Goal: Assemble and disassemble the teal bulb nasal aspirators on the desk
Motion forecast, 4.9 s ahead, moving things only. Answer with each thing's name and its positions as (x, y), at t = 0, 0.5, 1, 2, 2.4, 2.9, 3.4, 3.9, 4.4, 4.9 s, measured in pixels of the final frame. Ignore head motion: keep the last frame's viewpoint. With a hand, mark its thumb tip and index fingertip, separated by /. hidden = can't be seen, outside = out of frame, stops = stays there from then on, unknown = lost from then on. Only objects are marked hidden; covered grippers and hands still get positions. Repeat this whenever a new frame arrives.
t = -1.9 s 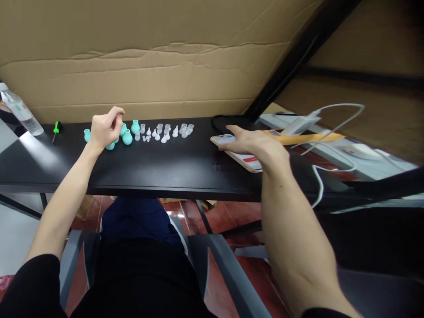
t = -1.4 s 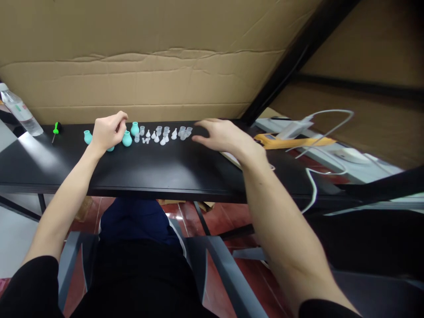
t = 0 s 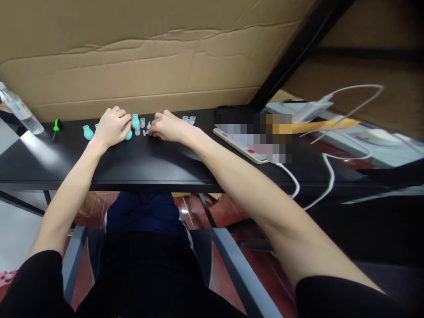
white cone nozzle tip: (152, 132) (170, 109) (168, 116) (152, 121) stops
left hand: (129, 123)/(131, 124) (146, 124)/(151, 123) (159, 133)/(165, 133) (160, 123)/(154, 124) (158, 126)/(151, 125) (153, 122)/(149, 121) (155, 119)/(149, 125) (159, 122)/(150, 123) (158, 126)/(148, 125) (162, 124)/(148, 125)
right hand: (153, 133)/(149, 138) (170, 111)/(160, 111) (166, 119)/(164, 117) (146, 128)/(152, 118) (145, 130)/(151, 119) (148, 123)/(152, 115) (151, 122)/(158, 112) (149, 123)/(156, 112) (151, 126)/(157, 117) (150, 125)/(157, 118)

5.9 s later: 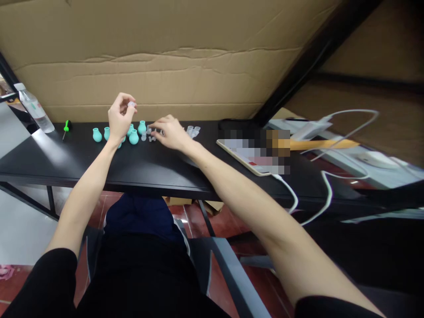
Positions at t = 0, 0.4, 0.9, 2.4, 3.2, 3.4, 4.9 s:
white cone nozzle tip: (132, 105) (136, 106) (148, 118) (150, 119) (139, 108) (139, 109) (150, 120)
clear plastic chamber: (144, 136) (147, 136) (156, 120) (158, 119) (146, 115) (145, 116) (155, 122)
small clear tip cap: (154, 139) (154, 139) (154, 139) (154, 139) (154, 137) (154, 137) (158, 122)
left hand: (136, 100)/(134, 105) (142, 104)/(139, 107) (156, 121)/(149, 118) (158, 123)/(152, 121) (144, 109)/(144, 107) (143, 111)/(143, 108) (154, 126)/(156, 122)
right hand: (152, 133)/(147, 130) (150, 138)/(142, 134) (148, 127)/(150, 113) (154, 119)/(152, 119) (154, 137)/(149, 141) (155, 131)/(150, 134) (152, 124)/(158, 124)

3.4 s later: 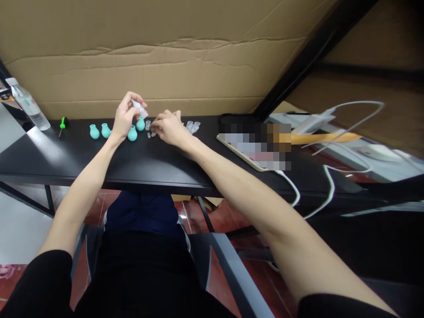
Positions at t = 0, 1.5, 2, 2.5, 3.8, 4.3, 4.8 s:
teal rubber bulb: (132, 134) hidden hidden hidden (131, 134) (148, 138) hidden
white cone nozzle tip: (136, 105) (148, 116) (152, 117) (156, 118) (167, 104) (159, 116) (158, 118)
clear plastic chamber: (143, 112) (153, 118) (151, 118) (149, 118) (162, 115) (153, 125) (154, 128)
small clear tip cap: (153, 133) (157, 118) (158, 116) (161, 115) (170, 98) hidden hidden
left hand: (141, 107)/(141, 103) (153, 122)/(154, 118) (163, 127)/(164, 128) (155, 120)/(154, 115) (139, 125)/(130, 123) (151, 140)/(146, 135) unknown
right hand: (153, 128)/(148, 131) (150, 121)/(156, 121) (148, 130)/(157, 127) (150, 117)/(155, 116) (152, 114)/(161, 113) (145, 127)/(153, 122) (146, 130)/(156, 129)

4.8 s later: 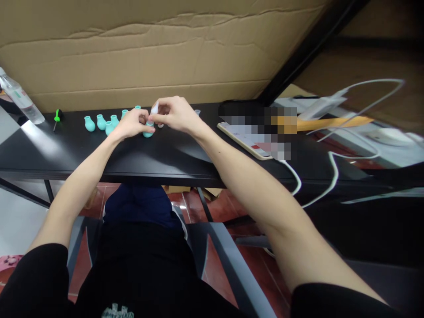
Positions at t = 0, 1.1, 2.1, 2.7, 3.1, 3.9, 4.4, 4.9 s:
teal rubber bulb: hidden (149, 131) (150, 130) (159, 119) (210, 109) (211, 114) stops
white cone nozzle tip: (155, 107) (155, 110) (154, 110) (169, 93) (223, 85) (223, 91) stops
clear plastic chamber: (151, 118) hidden hidden (164, 104) hidden hidden (218, 102) (218, 102)
small clear tip cap: hidden hidden hidden (172, 87) (227, 80) (227, 86) stops
white cone nozzle tip: (160, 123) (160, 123) (160, 123) (160, 123) (160, 123) (160, 123) (160, 124) (163, 113)
right hand: (142, 121)/(153, 119) (148, 114)/(151, 117) (143, 115)/(149, 119) (148, 105)/(157, 112) (191, 90)/(201, 106) (210, 82)/(207, 76) (160, 122)/(157, 124) (164, 109)/(162, 111)

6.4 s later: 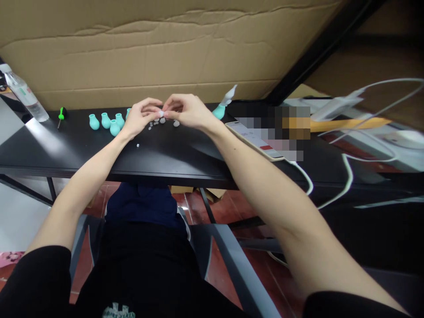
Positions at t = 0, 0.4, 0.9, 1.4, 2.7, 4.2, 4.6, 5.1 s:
white cone nozzle tip: (162, 113) (158, 112) (154, 110) (154, 105) (162, 105) (161, 102) (163, 103) (163, 105)
tiny white valve insert: (138, 145) (138, 145) (160, 115) hidden hidden hidden hidden hidden
left hand: (164, 115)/(161, 107) (162, 113)/(157, 113) (154, 110)/(153, 109) (157, 104)/(151, 104) (163, 103)/(154, 107) stops
right hand: (157, 115)/(157, 114) (140, 137)/(135, 138) (161, 119)/(154, 121) (160, 125)/(153, 125) (150, 110)/(161, 107) (150, 110)/(158, 106) stops

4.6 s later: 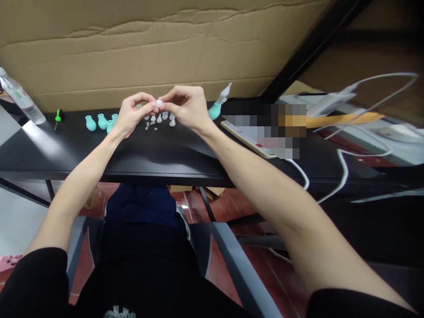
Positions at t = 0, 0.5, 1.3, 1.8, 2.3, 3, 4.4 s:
white cone nozzle tip: (159, 103) (159, 105) (160, 106) (161, 107) (159, 108) (160, 96) (171, 110)
right hand: (146, 110)/(153, 105) (147, 113)/(152, 105) (147, 113)/(160, 108) (150, 113)/(160, 109) (146, 115)/(159, 110) (149, 99)/(159, 99) (166, 114)/(171, 113)

